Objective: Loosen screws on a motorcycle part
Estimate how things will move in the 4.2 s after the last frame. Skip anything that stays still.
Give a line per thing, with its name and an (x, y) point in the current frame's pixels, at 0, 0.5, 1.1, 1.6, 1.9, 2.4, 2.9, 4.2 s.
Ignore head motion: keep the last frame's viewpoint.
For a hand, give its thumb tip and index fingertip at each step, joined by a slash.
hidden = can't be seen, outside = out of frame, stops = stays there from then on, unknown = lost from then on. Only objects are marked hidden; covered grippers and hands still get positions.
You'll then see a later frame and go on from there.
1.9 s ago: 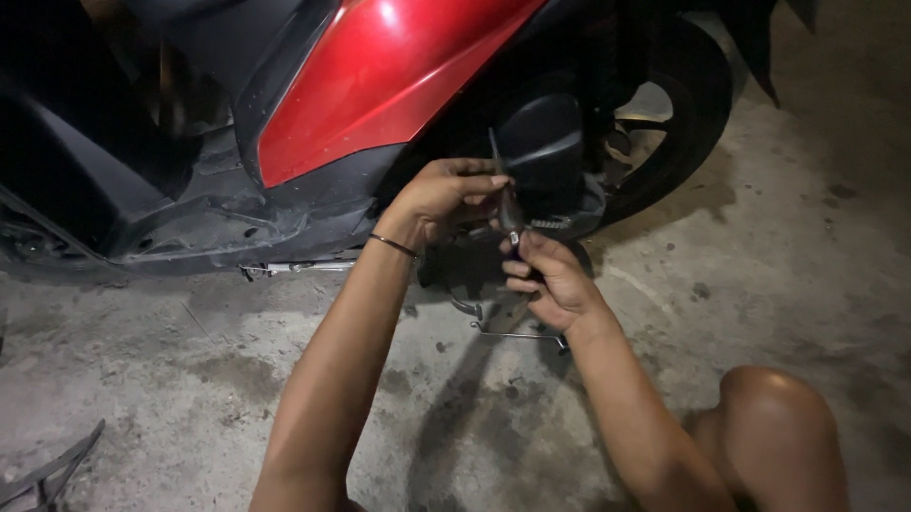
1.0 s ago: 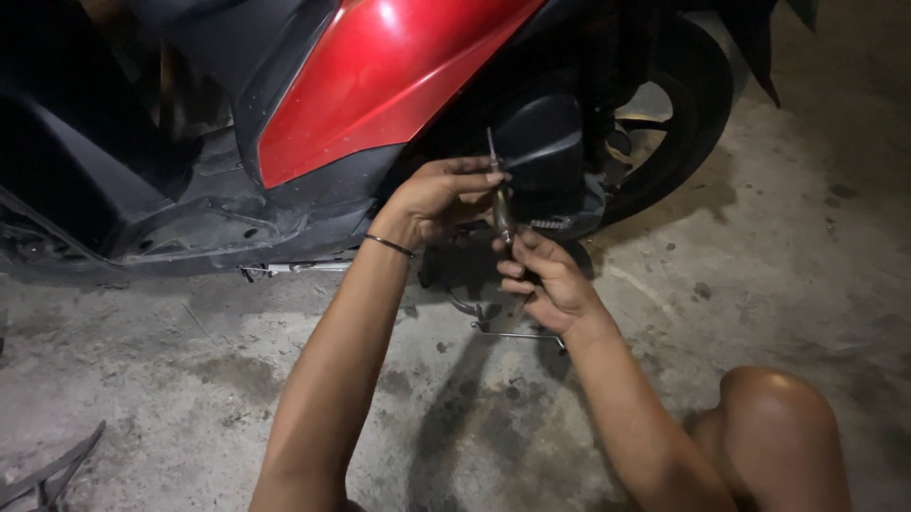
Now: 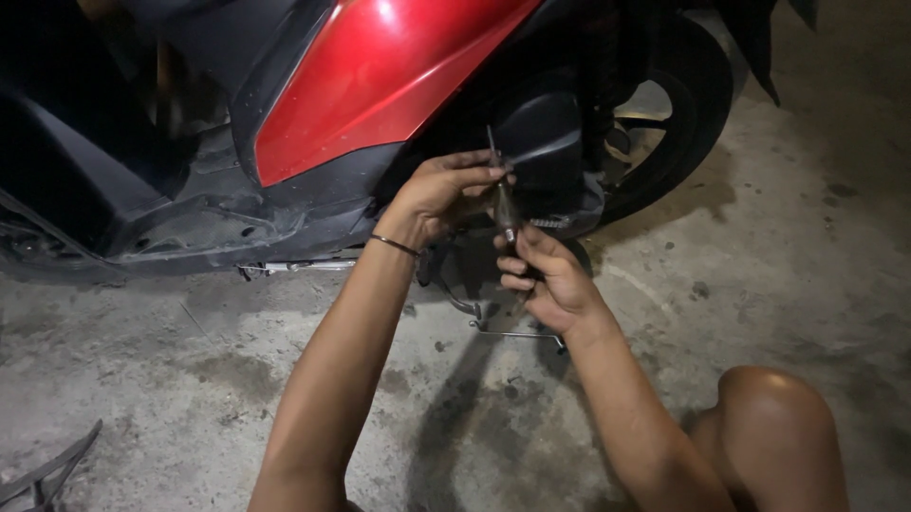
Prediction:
right hand: (517, 238)/(518, 236) (522, 228)/(518, 237) (510, 231)/(509, 238) (516, 238)/(521, 241) (514, 234)/(517, 241) (518, 227)/(507, 236) (511, 239)/(511, 241) (515, 248)/(499, 233)

